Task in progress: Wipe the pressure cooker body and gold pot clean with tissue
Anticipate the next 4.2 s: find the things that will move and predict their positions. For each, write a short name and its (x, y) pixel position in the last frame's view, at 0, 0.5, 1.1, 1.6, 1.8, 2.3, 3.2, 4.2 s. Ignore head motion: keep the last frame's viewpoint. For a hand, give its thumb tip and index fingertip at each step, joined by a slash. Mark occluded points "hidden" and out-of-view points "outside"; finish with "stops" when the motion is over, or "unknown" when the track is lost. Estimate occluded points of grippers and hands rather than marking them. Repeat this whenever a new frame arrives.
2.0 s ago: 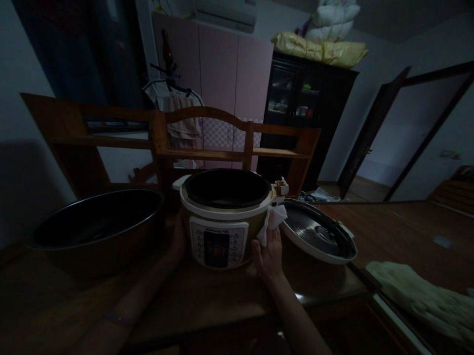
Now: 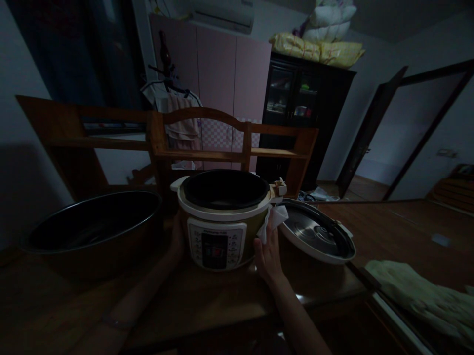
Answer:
right hand: (256, 239)/(268, 214) (262, 238)/(268, 217) (261, 235)/(268, 215) (263, 232)/(267, 216) (260, 236)/(268, 214) (263, 232)/(268, 214) (263, 231)/(269, 214) (265, 230)/(259, 230)

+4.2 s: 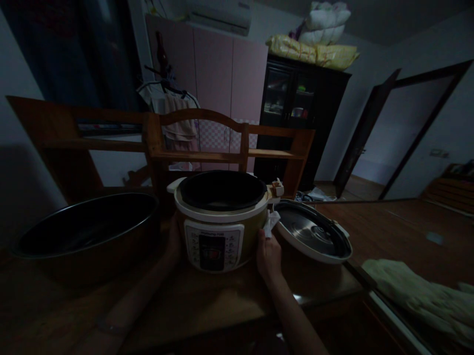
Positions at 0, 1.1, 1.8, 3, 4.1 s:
white tissue: (271, 222) (268, 225) (266, 231) (266, 236) (279, 226)
right hand: (262, 231)/(257, 231) (261, 234)/(261, 220) (260, 232)/(259, 249) (259, 235)/(264, 248) (271, 243)/(271, 223)

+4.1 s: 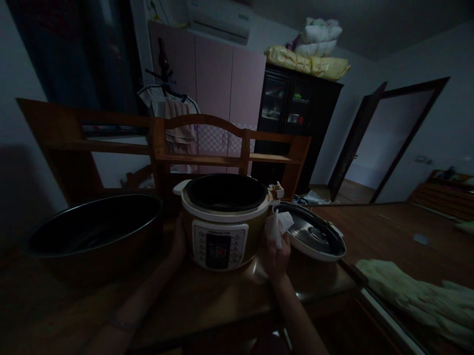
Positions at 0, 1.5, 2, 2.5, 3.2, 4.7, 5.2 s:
gold and white pressure cooker body: (225, 223) (224, 222) (223, 223) (226, 222) (228, 224) (237, 231) (235, 229)
right hand: (272, 242)/(272, 223) (260, 235)/(265, 218) (263, 232)/(266, 217) (264, 230)/(272, 215) (266, 231)/(272, 215) (273, 233)/(278, 216) (273, 233)/(281, 216)

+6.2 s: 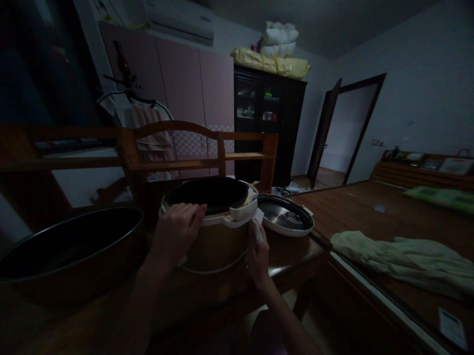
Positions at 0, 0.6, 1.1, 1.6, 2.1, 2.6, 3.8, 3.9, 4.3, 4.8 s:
white tissue: (257, 223) (271, 223) (242, 211) (239, 231) (279, 200) (243, 213) (245, 238) (244, 239) (233, 257) (257, 226)
left hand: (205, 212)/(198, 221) (206, 212)/(202, 222) (200, 210)/(201, 221) (199, 210)/(202, 219) (200, 209)/(203, 218) (200, 210)/(204, 217) (200, 208)/(206, 214) stops
right hand: (253, 233)/(253, 218) (267, 231)/(266, 218) (246, 223)/(235, 204) (244, 256)/(224, 237) (281, 202)/(267, 204) (253, 221)/(238, 209) (245, 250)/(243, 227) (243, 251)/(241, 229) (234, 269)/(236, 248) (252, 225)/(249, 219)

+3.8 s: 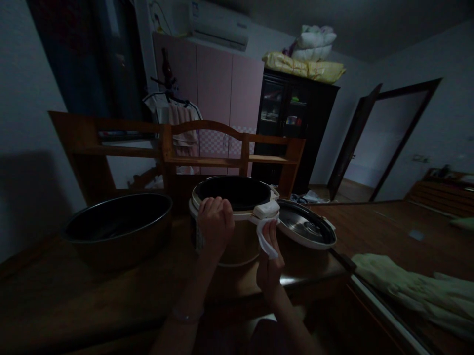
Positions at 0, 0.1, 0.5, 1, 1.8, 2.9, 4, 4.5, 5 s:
white tissue: (266, 240) (265, 240) (250, 256) (275, 231) (275, 233) (276, 233) (272, 231) stops
right hand: (265, 252)/(265, 228) (262, 252)/(262, 230) (250, 269)/(253, 248) (271, 229)/(268, 222) (273, 233)/(264, 226) (273, 232)/(267, 223) (270, 233)/(271, 223) (268, 239)/(267, 223) (272, 237)/(267, 223)

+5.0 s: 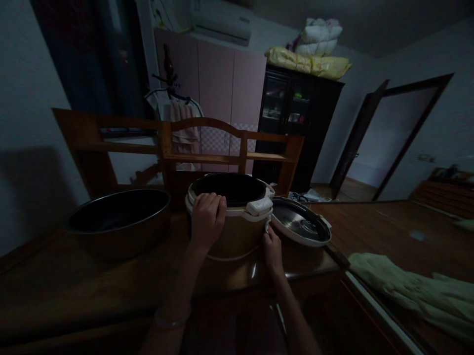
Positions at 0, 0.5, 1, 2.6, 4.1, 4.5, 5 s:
white tissue: (267, 226) (257, 241) (251, 249) (258, 265) (251, 236) stops
right hand: (266, 233)/(262, 219) (253, 252)/(259, 236) (242, 266)/(253, 244) (269, 273)/(257, 264) (231, 252)/(251, 233) (235, 249)/(255, 234) (242, 249)/(260, 238)

